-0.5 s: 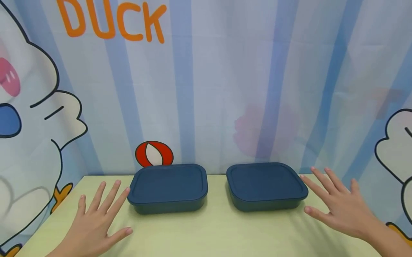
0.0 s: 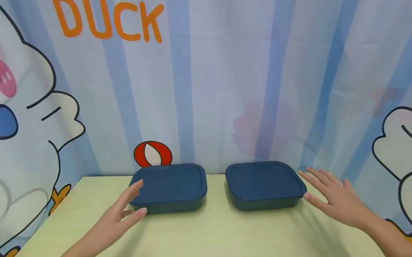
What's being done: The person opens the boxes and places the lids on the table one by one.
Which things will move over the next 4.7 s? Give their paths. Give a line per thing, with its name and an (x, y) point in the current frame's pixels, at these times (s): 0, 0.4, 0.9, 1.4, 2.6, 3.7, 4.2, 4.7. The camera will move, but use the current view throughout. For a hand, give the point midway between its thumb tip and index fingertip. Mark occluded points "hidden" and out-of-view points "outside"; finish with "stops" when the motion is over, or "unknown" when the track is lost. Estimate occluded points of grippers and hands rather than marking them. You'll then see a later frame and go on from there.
left hand: (151, 187) (174, 181) (199, 181) (210, 175) (224, 176) (228, 176) (229, 178) (229, 180)
right hand: (292, 180) (292, 173) (293, 167) (293, 167) (290, 169) (288, 169) (287, 170) (288, 173)

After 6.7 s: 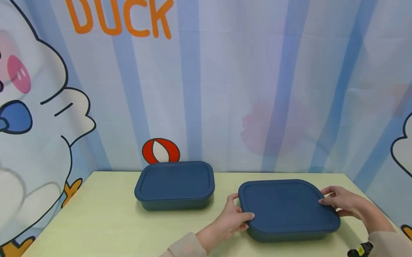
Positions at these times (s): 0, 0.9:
dark blue box lid: (288, 206) (293, 216)
dark blue rectangular box: (292, 236) (298, 248)
left hand: (242, 198) (245, 206)
right hand: (310, 191) (317, 201)

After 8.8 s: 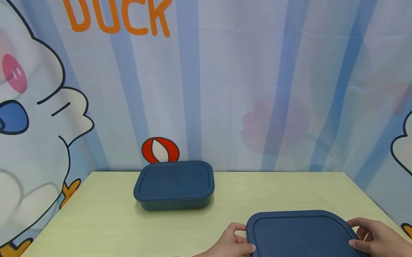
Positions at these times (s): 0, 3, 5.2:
dark blue box lid: (304, 241) (307, 238) (304, 231)
left hand: (247, 229) (247, 230) (242, 217)

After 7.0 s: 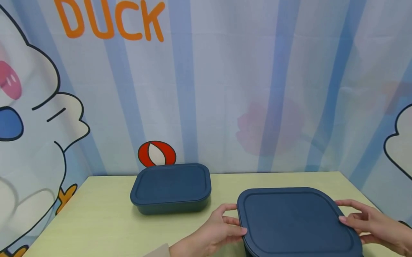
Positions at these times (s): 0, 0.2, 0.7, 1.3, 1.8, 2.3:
dark blue box lid: (296, 221) (296, 221) (295, 218) (294, 216) (294, 215) (293, 211)
right hand: (325, 206) (326, 206) (324, 206) (326, 203) (326, 201) (323, 194)

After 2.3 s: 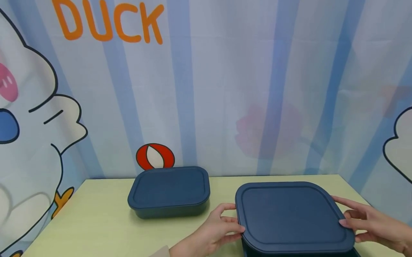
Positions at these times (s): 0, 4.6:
dark blue box lid: (293, 215) (283, 191)
left hand: (238, 211) (239, 192)

